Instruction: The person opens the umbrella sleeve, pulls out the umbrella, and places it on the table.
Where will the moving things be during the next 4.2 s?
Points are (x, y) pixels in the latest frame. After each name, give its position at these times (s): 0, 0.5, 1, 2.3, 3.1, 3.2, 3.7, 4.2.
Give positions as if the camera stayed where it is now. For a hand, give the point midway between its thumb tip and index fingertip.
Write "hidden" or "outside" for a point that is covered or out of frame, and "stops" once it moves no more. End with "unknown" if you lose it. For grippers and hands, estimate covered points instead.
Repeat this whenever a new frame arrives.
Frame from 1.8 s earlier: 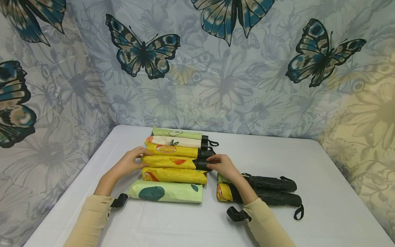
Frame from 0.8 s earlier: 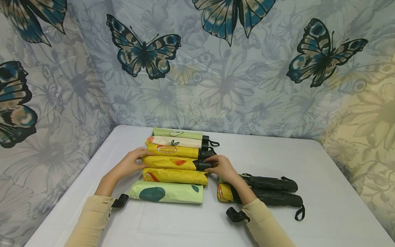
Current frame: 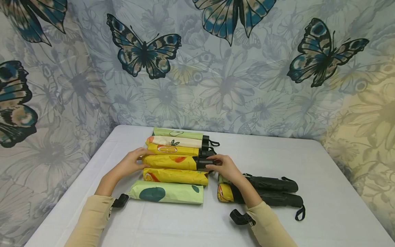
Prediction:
black and green folded umbrella: (201, 164) (201, 163) (202, 162) (206, 161) (207, 162) (207, 162) (216, 160) (221, 161)
right hand: (211, 164) (215, 162) (221, 159) (234, 156) (236, 156) (236, 156) (252, 153) (257, 153)

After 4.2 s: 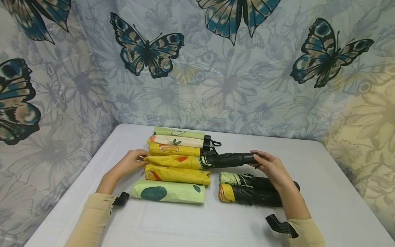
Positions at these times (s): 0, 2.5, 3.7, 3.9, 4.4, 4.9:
black and green folded umbrella: (223, 161) (257, 171) stops
left hand: (155, 161) (155, 161) (158, 150) (156, 146) (153, 140) (157, 144)
right hand: (259, 153) (292, 169) stops

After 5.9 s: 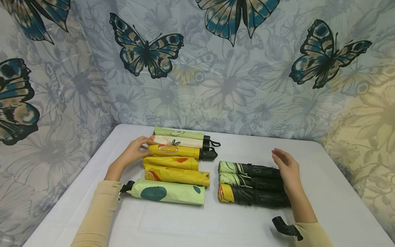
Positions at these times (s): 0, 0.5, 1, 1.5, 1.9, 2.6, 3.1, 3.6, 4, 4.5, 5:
right hand: (281, 151) (248, 148) (229, 148) (221, 151) (218, 154) (215, 156) (216, 152) (218, 148) (216, 150) (218, 147) (222, 146)

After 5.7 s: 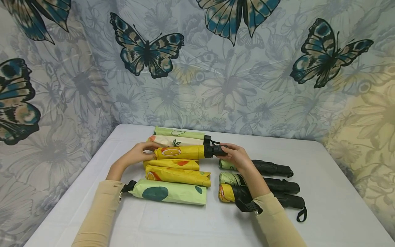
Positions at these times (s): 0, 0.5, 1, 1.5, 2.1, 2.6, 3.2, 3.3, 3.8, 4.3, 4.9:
right hand: (226, 146) (227, 146) (229, 146) (234, 144) (241, 142) (245, 141) (247, 142) (248, 142) (248, 143) (246, 145) (246, 147)

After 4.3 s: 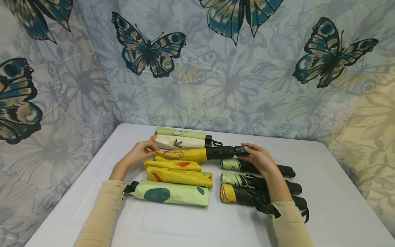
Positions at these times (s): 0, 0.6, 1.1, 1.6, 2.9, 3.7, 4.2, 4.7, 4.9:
yellow umbrella sleeve with orange-slice print: (181, 154) (181, 155) (180, 154) (175, 155) (169, 153) stops
black and green folded umbrella: (217, 153) (217, 154) (217, 154) (216, 154) (242, 149) (254, 156) (258, 158) stops
left hand: (164, 153) (164, 155) (163, 154) (157, 153) stops
right hand: (247, 145) (247, 147) (249, 147) (252, 147) (281, 143) (295, 149) (295, 153) (297, 158) (297, 158)

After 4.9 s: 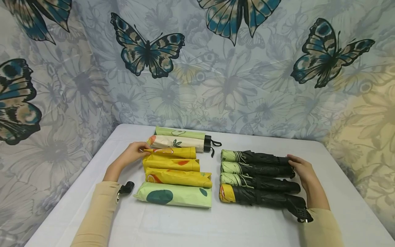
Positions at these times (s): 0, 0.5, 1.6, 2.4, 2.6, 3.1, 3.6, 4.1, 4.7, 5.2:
left hand: (156, 153) (158, 146) (160, 136) (162, 140) (161, 140) (162, 141) stops
right hand: (296, 157) (296, 155) (254, 138) (222, 140) (219, 141) (215, 145) (215, 145) (211, 145) (213, 143) (218, 140)

